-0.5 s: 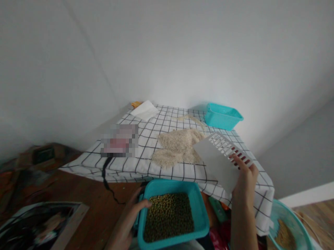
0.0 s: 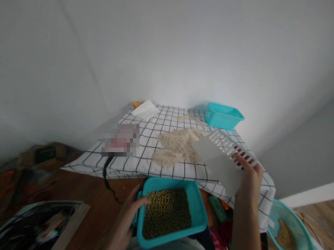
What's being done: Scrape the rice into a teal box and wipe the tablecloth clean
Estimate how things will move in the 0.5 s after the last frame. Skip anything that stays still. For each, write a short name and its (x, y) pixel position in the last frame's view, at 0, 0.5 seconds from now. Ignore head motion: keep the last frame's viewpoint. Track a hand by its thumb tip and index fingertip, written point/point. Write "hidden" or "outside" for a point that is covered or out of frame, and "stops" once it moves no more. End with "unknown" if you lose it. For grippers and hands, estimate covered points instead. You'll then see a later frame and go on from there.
white slotted plastic scraper: (223, 159) (216, 167)
right hand: (236, 155)/(237, 156) (227, 161)/(226, 163)

